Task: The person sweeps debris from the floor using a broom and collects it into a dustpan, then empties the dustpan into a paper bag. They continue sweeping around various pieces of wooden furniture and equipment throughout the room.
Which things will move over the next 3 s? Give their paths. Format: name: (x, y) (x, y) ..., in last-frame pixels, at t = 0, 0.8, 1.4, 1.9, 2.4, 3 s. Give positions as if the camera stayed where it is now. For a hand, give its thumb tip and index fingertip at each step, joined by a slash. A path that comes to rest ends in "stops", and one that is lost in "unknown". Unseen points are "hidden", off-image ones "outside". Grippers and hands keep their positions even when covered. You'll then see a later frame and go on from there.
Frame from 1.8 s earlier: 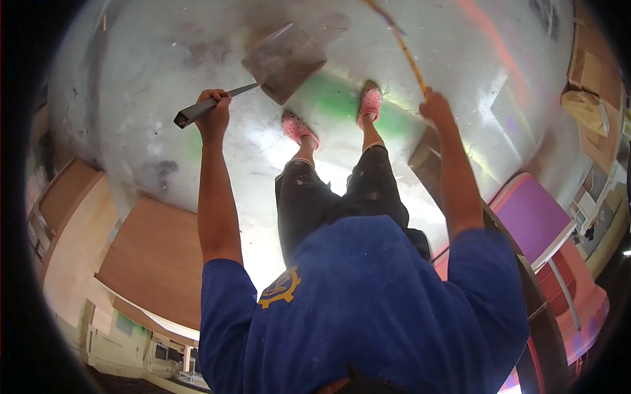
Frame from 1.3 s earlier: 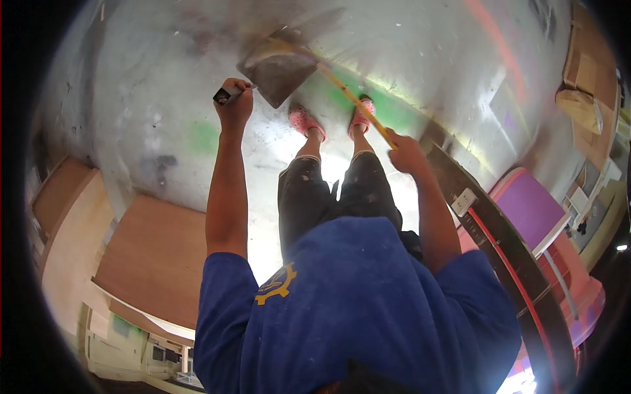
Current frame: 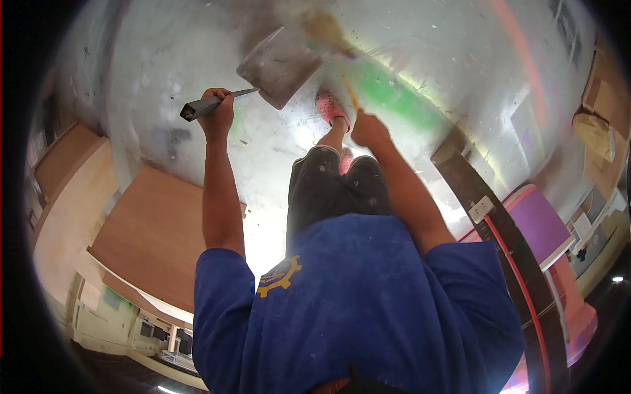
yellow-handled broom: (340, 67) (397, 110) (358, 191) (233, 178) (300, 250) (352, 219)
long-handled metal dustpan: (279, 68) (285, 127) (217, 151) (196, 153) (195, 167) (247, 179)
left hand: (229, 95)/(224, 96) (202, 154)/(196, 157) (162, 164)/(156, 167) (169, 158)/(164, 160) (166, 168)/(165, 163) (197, 138)/(193, 135)
right hand: (361, 128)/(364, 116) (383, 143)/(384, 145) (334, 218)/(337, 216) (240, 235)/(245, 222) (290, 294)/(293, 283) (333, 266)/(333, 264)

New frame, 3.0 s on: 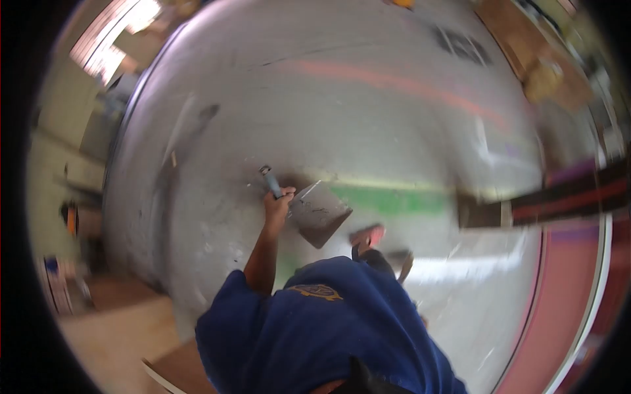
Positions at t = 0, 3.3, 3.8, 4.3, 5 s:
yellow-handled broom: (405, 270) hidden hidden hidden (566, 73)
long-handled metal dustpan: (317, 214) hidden hidden hidden (588, 64)

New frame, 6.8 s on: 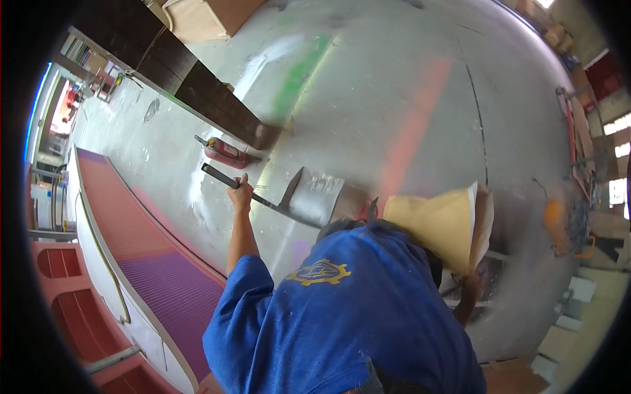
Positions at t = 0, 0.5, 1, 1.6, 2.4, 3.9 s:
yellow-handled broom: hidden (414, 64) outside outside hidden outside
long-handled metal dustpan: (312, 197) (298, 144) (290, 122) (273, 65) (254, 28) (284, 10)
brown paper bag: (441, 227) (402, 63) (329, 3) outside (235, 8) (233, 12)
left hand: (247, 176)/(246, 185) (256, 98)/(257, 106) (252, 56)/(252, 62) (236, 20)/(237, 20) outside outside
right hand: (470, 272)/(469, 273) (425, 33)/(423, 36) outside outside outside outside

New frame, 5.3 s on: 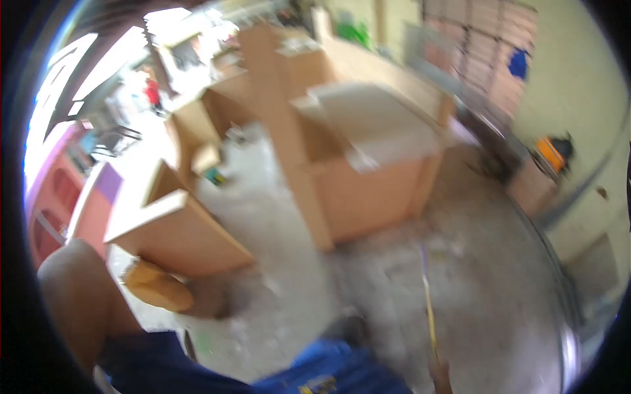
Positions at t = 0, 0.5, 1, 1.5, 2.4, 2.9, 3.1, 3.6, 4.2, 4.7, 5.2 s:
yellow-handled broom: (427, 291) (506, 234) (525, 170) (494, 115) (449, 79) (443, 78) (438, 80) (442, 70) (428, 51) (421, 54) (406, 63)
small cardboard piece: hidden hidden hidden (413, 88) (413, 88) (413, 88) (413, 88) (413, 88) (413, 88) (413, 88) (397, 94)
left hand: outside (456, 146)/(464, 151) (477, 168)/(472, 168) (465, 141)/(461, 143) (442, 98)/(443, 101) (406, 71)/(404, 73) (402, 61)/(399, 63) (399, 63)/(397, 65) (399, 65)/(396, 67) (406, 60)/(404, 62) (405, 68)/(405, 70)
right hand: (431, 351)/(437, 352) (502, 285)/(502, 292) (531, 193)/(532, 199) (511, 130)/(512, 133) (463, 83)/(465, 84) (454, 78)/(455, 77) (450, 80)/(451, 80) (448, 69)/(449, 68) (437, 52)/(438, 54) (428, 55)/(428, 56) (415, 62)/(415, 63)

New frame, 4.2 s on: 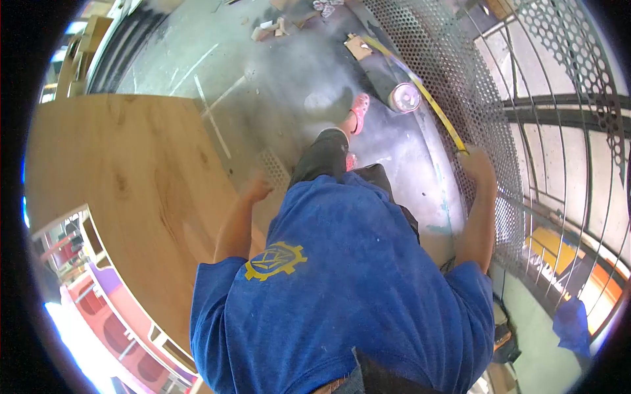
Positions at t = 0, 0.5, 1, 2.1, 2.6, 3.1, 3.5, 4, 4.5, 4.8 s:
yellow-handled broom: (419, 86) (385, 30) (314, 66) outside (227, 44) (193, 35) (183, 72) (203, 150) (204, 55) (205, 175)
crumpled paper wad: (327, 7) (327, 7) (327, 7) (327, 7) (327, 7) (327, 7) (327, 7) (201, 192) (268, 215) (268, 215)
small cardboard piece: (358, 47) (358, 47) (310, 106) (248, 195) (248, 195) hidden hidden hidden hidden hidden
left hand: (273, 188)/(269, 184) (298, 145)/(294, 143) (300, 178)/(300, 182) (292, 31)/(294, 39) (283, 81)/(287, 87) (272, 72)/(276, 78) (253, 53)/(261, 57) (264, 43)/(274, 46) (268, 97)/(276, 101) (313, 138)/(315, 138)
right hand: (462, 154)/(463, 151) (417, 63)/(417, 63) (350, 78)/(350, 79) outside (252, 31)/(253, 31) (214, 9)/(216, 11) (196, 65)/(196, 63) (200, 102)/(202, 98) (207, 48)/(206, 46) (216, 161)/(217, 158)

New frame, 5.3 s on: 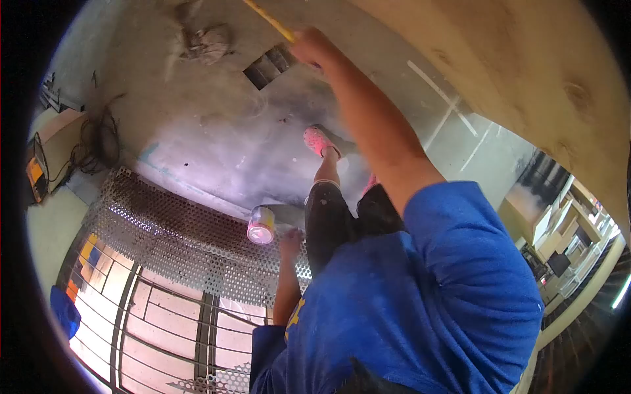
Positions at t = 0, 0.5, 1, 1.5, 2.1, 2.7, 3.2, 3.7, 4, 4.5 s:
yellow-handled broom: (268, 18) (429, 140) outside (325, 143) (207, 146) (172, 154) (97, 127) (126, 215) (79, 136) (77, 112)
crumpled paper wad: (209, 44) (166, 61) stops
left hand: (298, 231)/(297, 229) (314, 221)/(311, 217) (321, 241)/(322, 238) (410, 211)/(414, 212) (397, 223)/(395, 221) (359, 228)/(363, 223) (251, 219)/(258, 218) (221, 235)/(229, 229) (184, 233)/(192, 228) (113, 184)/(121, 182)
right hand: (301, 53)/(300, 49) (434, 152)/(440, 158) (273, 25)/(277, 27) (370, 118)/(373, 113) (258, 111)/(265, 101) (180, 119)/(181, 118) (108, 103)/(112, 98) (123, 201)/(126, 200) (81, 123)/(84, 118) (79, 84)/(80, 84)

